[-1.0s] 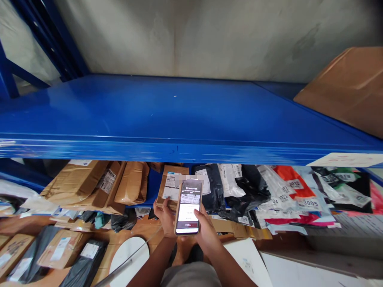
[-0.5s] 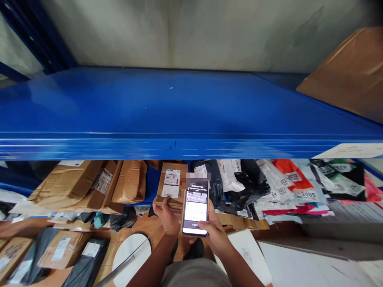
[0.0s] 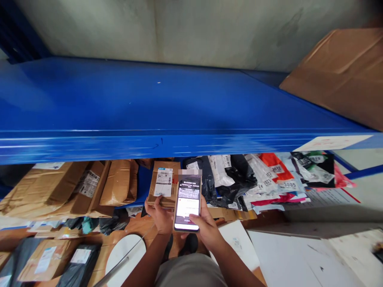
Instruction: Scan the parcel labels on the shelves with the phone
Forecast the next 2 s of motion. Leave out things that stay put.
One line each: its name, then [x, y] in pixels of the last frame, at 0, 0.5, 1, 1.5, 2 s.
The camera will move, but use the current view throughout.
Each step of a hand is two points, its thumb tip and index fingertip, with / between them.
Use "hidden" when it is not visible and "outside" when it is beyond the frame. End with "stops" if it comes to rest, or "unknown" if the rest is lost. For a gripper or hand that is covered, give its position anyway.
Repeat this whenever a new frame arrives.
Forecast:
right hand: [188, 216]/[195, 189] [190, 223]/[198, 191] [191, 219]/[199, 191] stops

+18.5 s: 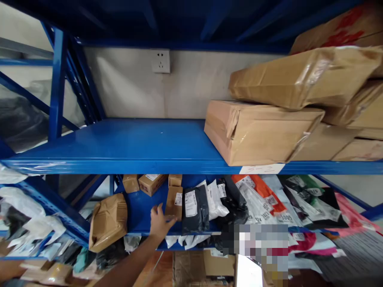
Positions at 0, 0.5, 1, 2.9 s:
smartphone: hidden hidden [206, 252] [161, 243]
narrow small cardboard box: [174, 203] [165, 207] [163, 212] [159, 214]
left hand: [174, 216]/[164, 203] [165, 220]/[164, 206] [146, 218]/[150, 204] [142, 223]/[147, 204]

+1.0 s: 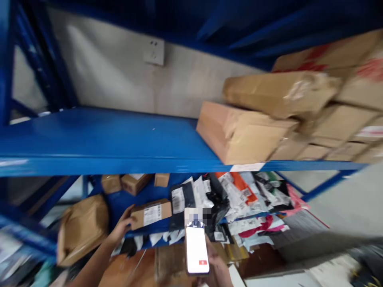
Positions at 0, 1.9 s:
smartphone: [196, 248] [152, 247]
left hand: [132, 223]/[135, 207] [127, 229]/[131, 207]
right hand: [201, 257]/[191, 236] [161, 239]/[154, 230]

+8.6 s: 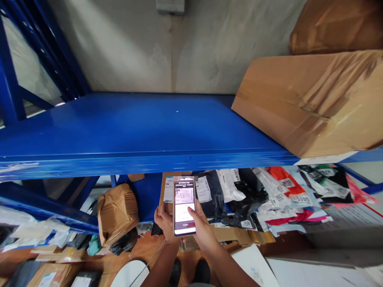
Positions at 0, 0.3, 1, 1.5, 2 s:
smartphone: [185, 207] [188, 209] [195, 210] [208, 208] [211, 209]
left hand: [172, 210]/[162, 203] [172, 211]/[164, 203] [175, 212]/[164, 204] [181, 211]/[165, 204] [181, 211]/[165, 204]
right hand: [187, 207]/[187, 192] [190, 218]/[192, 196] [196, 230]/[201, 198] [209, 224]/[214, 198] [212, 226]/[215, 198]

